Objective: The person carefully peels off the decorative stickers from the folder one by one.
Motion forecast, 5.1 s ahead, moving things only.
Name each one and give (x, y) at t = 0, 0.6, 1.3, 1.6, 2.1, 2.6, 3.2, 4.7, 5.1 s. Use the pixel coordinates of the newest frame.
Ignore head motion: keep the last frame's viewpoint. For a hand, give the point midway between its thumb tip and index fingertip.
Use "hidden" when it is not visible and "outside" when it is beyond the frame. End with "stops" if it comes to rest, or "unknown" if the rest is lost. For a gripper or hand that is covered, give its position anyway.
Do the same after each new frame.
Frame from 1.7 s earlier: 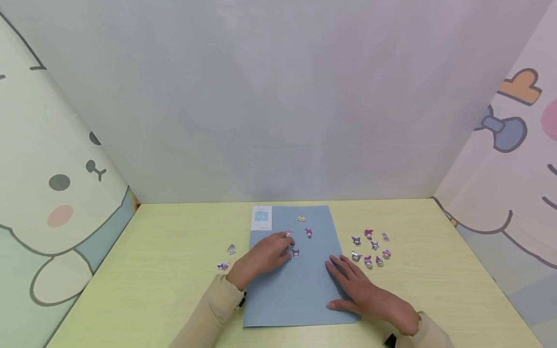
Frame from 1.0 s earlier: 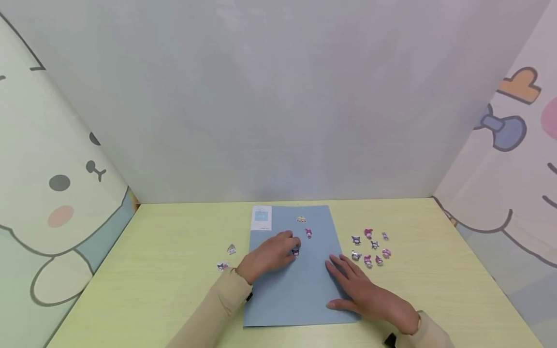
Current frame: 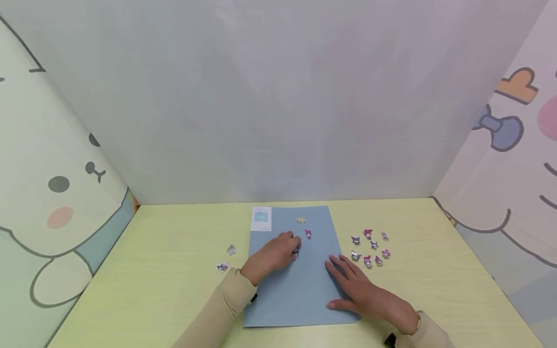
dark purple character sticker: (295, 253) (296, 253) (296, 253) (296, 254) (295, 253) (291, 254) (282, 253) (256, 252) (247, 253)
left hand: (297, 257) (297, 257) (297, 256) (295, 256) (294, 256) (289, 255) (282, 254) (255, 251) (244, 252)

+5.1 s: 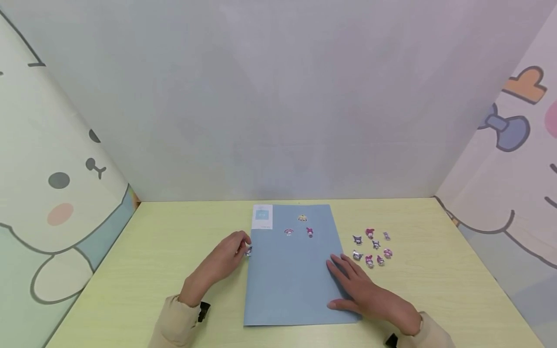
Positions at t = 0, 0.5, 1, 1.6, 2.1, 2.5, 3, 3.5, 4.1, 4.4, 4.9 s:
dark purple character sticker: (248, 251) (240, 252) (237, 257) (238, 257) (239, 257) hidden hidden hidden hidden hidden hidden
left hand: (246, 250) (237, 253) (235, 257) (237, 260) (242, 250) (251, 243) (258, 240) (266, 239) (274, 237) (276, 236) (279, 236)

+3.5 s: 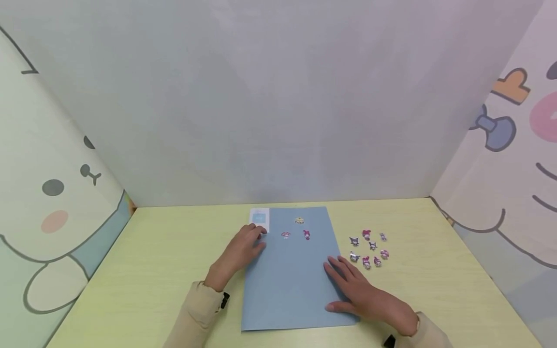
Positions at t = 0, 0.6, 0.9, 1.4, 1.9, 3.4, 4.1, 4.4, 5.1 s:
left hand: (263, 243) (271, 240) (273, 239) (276, 239) (282, 239) (288, 238) stops

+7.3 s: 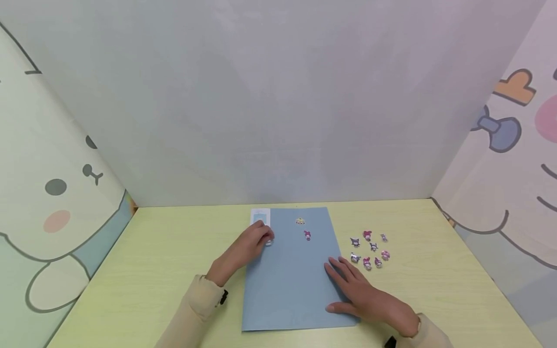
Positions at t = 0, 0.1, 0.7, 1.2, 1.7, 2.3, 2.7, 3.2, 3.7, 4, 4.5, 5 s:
pale pink character sticker: (269, 242) (267, 243) (258, 243) (247, 242) (236, 244) (227, 248) (218, 247) (212, 252) hidden hidden hidden hidden
left hand: (270, 242) (268, 242) (259, 244) (248, 243) (238, 241) (227, 244) (219, 245) (213, 249) (213, 249) (216, 246) (234, 242) (242, 246)

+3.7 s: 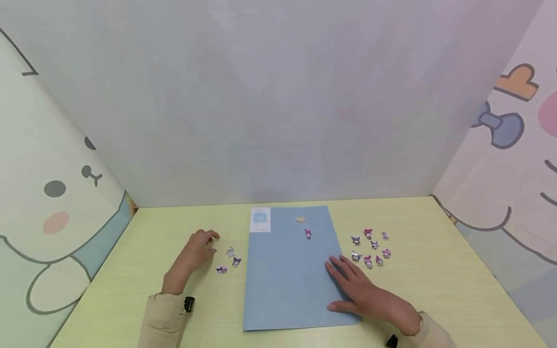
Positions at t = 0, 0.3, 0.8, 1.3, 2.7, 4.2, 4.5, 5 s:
left hand: (214, 249) (216, 246) (234, 242) (242, 245) (266, 263) stops
right hand: (329, 288) (329, 288) (330, 288) (328, 283) (325, 263) (319, 244) (319, 241) (316, 239)

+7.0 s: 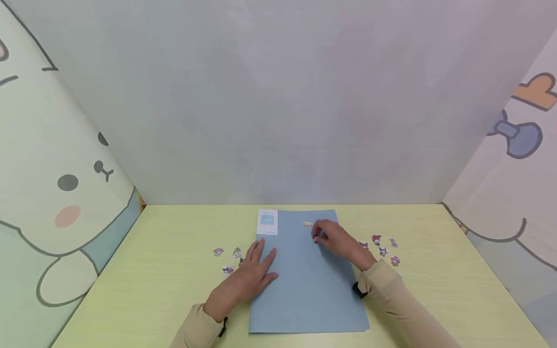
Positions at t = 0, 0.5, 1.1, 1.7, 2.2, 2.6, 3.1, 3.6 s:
magenta bunny sticker: (315, 239) (316, 238) (316, 238) (317, 236) (323, 236) (332, 234) (341, 233) (350, 234)
right hand: (315, 241) (316, 239) (319, 239) (321, 238) (328, 235) (336, 233) (345, 231) (352, 234)

